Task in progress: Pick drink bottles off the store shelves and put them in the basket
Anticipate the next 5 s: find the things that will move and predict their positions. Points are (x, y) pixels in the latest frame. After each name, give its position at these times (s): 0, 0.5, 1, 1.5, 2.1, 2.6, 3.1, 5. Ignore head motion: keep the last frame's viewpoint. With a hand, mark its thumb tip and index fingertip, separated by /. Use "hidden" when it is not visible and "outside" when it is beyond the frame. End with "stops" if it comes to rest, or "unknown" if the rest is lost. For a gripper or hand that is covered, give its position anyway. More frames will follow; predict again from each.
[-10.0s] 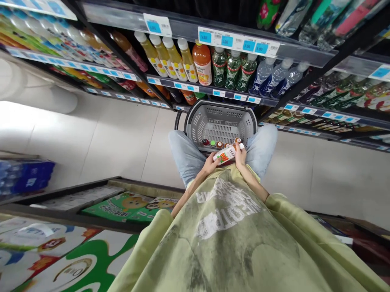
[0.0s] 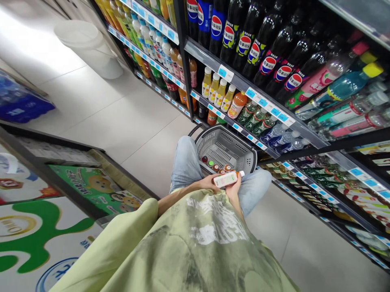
small carrot juice bottle with white cap: (227, 179) (228, 180) (227, 180) (226, 181) (222, 176) (232, 171) (232, 165) (217, 163)
left hand: (219, 193)/(224, 178) (221, 178)/(222, 185) (223, 180)/(224, 176) (222, 181)/(221, 183) (217, 172)/(217, 172) (196, 157)/(196, 149) (194, 140)/(188, 138) (188, 135)/(186, 137)
right hand: (239, 173)/(232, 172) (240, 174)/(234, 173) (239, 174)/(235, 174) (238, 173)/(235, 174) (233, 171)/(232, 173) (239, 167)/(242, 173) (231, 162)/(232, 162) (214, 169)/(216, 170)

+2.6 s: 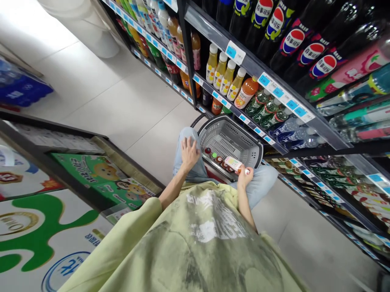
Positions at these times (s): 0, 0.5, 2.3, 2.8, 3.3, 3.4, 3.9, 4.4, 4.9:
small carrot juice bottle with white cap: (235, 165) (236, 158) (220, 155) stops
left hand: (199, 150)/(198, 141) (196, 131)/(190, 128) (190, 126)/(188, 127) (187, 127)/(187, 126) stops
right hand: (244, 162)/(246, 168) (235, 155)/(236, 155) (217, 162)/(218, 163) unknown

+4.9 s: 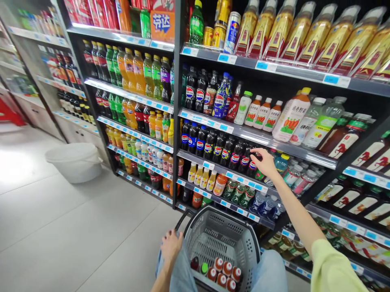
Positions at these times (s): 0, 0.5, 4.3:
blue Pepsi bottle with blue cap: (222, 97) (222, 97) (262, 269)
right hand: (250, 155)/(249, 153) (221, 120)/(230, 109) (260, 268)/(248, 272)

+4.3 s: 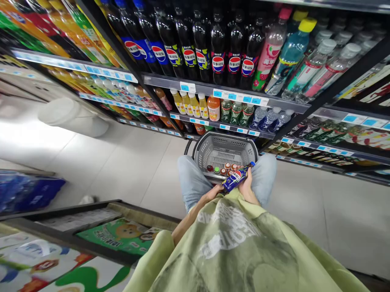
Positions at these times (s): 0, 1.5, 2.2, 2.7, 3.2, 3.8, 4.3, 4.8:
blue Pepsi bottle with blue cap: (236, 178) (233, 178) (234, 179) (233, 179) (229, 178) (231, 163) (218, 158) (205, 160)
right hand: (248, 167)/(238, 171) (248, 166)/(244, 170) (248, 164)/(245, 170) (249, 164)/(244, 170) (237, 172)/(238, 172) (237, 158)/(238, 159) (219, 157)/(221, 157) (209, 161)/(209, 160)

